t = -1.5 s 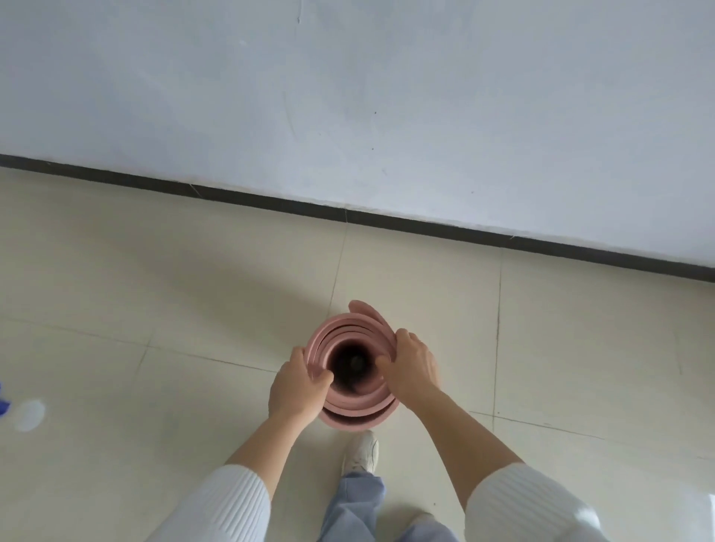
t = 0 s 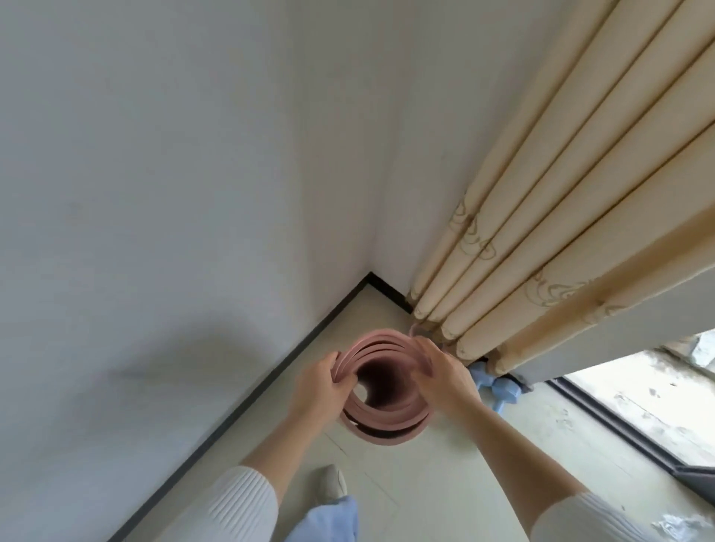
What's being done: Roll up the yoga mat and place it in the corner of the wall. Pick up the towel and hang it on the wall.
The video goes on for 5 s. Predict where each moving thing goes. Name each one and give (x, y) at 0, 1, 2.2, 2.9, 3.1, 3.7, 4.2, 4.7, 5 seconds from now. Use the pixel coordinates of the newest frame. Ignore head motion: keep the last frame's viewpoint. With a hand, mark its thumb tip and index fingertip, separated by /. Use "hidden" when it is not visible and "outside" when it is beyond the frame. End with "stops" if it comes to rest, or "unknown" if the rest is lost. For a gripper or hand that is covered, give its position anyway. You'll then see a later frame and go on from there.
pink rolled yoga mat: (383, 387) (386, 273) stops
left hand: (358, 373)/(352, 372) (380, 242)/(370, 228) outside unknown
right hand: (415, 362)/(412, 333) (405, 243)/(402, 223) (214, 507)/(188, 456) unknown

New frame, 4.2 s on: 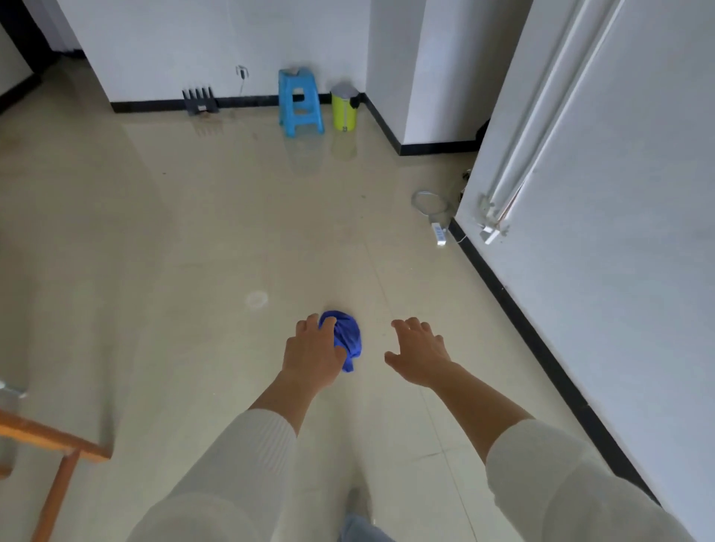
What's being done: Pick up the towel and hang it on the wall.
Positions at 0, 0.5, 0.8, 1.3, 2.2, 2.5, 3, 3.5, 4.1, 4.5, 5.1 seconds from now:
blue towel: (345, 336) (345, 336) (345, 336) (345, 336) (371, 255) (390, 214) (495, 197) outside hidden hidden hidden
left hand: (338, 343)/(332, 315) (310, 255)/(311, 242) (309, 278)/(312, 267) (327, 328)/(326, 316) (354, 243)/(359, 241) (371, 197)/(379, 196) (501, 165)/(508, 172) outside unknown
right hand: (387, 351)/(394, 323) (346, 259)/(356, 250) (346, 288)/(354, 284) (348, 337)/(355, 334) (388, 263)/(393, 262) (414, 218)/(421, 220) (591, 175)/(580, 187) unknown

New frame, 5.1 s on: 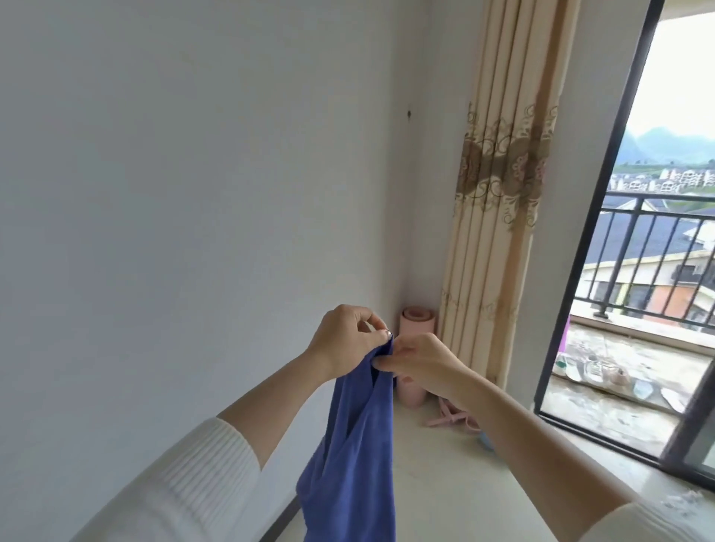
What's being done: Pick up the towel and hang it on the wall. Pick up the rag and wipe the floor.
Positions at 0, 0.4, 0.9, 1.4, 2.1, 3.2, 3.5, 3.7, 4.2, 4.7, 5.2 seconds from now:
blue towel: (355, 453) (411, 316) (421, 235) (434, 187) (420, 154) (435, 165) (435, 165) (435, 165) hidden hidden hidden
left hand: (386, 330)/(385, 336) (401, 282)/(395, 277) (415, 206)/(413, 203) (412, 161)/(415, 160) (400, 127)/(405, 126) (404, 171)/(405, 153) (388, 193)/(385, 178) (372, 215)/(364, 200) (360, 338)/(335, 325) unknown
right hand: (375, 365)/(380, 366) (420, 253)/(409, 254) (431, 207)/(440, 213) (440, 161)/(438, 156) (430, 131)/(423, 120) (416, 163)/(416, 154) (399, 189)/(395, 180) (383, 210)/(376, 200) (353, 320)/(329, 304) outside unknown

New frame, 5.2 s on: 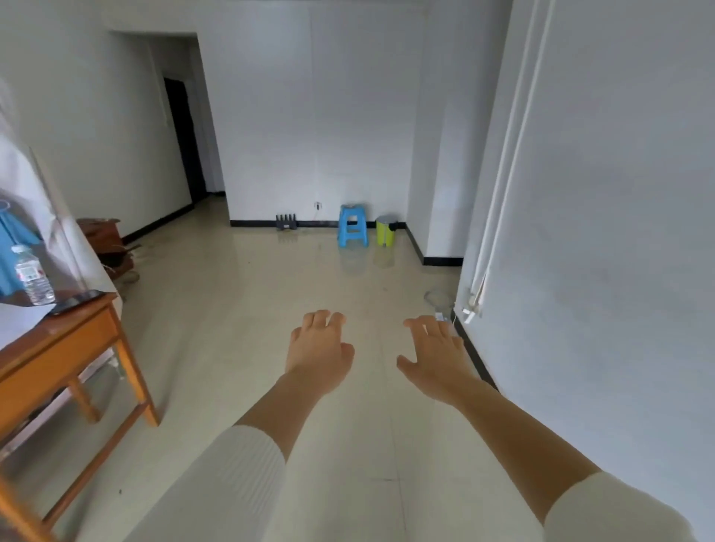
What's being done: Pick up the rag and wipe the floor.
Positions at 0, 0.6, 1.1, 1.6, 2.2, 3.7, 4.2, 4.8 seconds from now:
left hand: (343, 339)/(343, 314) (320, 224)/(320, 214) (336, 193)/(332, 186) (335, 176)/(332, 170) (347, 170)/(345, 165) (349, 194)/(347, 194) (351, 211)/(345, 212) (347, 205)/(342, 205)
right hand: (400, 352)/(405, 317) (346, 230)/(351, 217) (355, 195)/(358, 185) (348, 182)/(352, 175) (360, 172)/(362, 167) (359, 193)/(360, 194) (353, 208)/(356, 209) (352, 201)/(352, 199)

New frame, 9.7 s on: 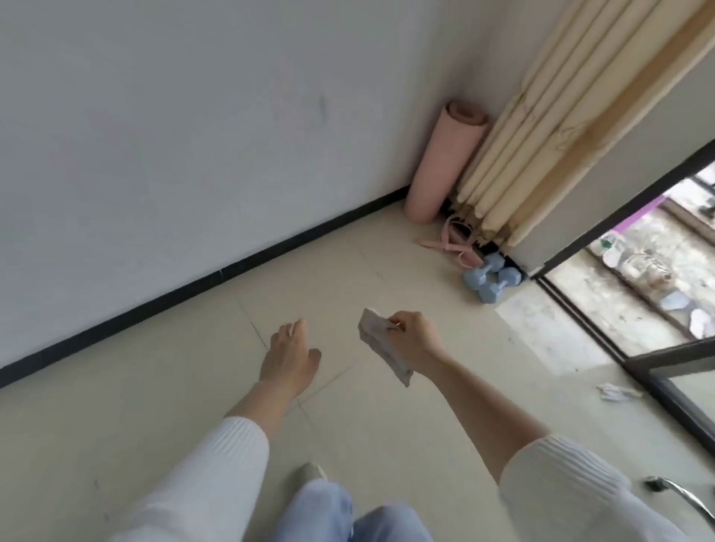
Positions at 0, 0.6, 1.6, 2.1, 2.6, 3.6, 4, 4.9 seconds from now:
small grayish-pink rag: (383, 345) (348, 322) (322, 293) (309, 312) (302, 297) (349, 355) (331, 303) (323, 314)
left hand: (313, 348)/(303, 321) (317, 343)/(304, 333) (289, 337)/(271, 338) (289, 338)/(271, 338) (289, 338)/(271, 337) (300, 349)/(281, 342) (297, 362)/(277, 355) (293, 362)/(278, 354)
right hand: (383, 325)/(383, 337) (350, 313)/(351, 319) (319, 300)/(318, 288) (311, 320)/(303, 315) (304, 304)/(296, 296) (350, 364)/(342, 357) (328, 309)/(325, 299) (321, 319)/(316, 314)

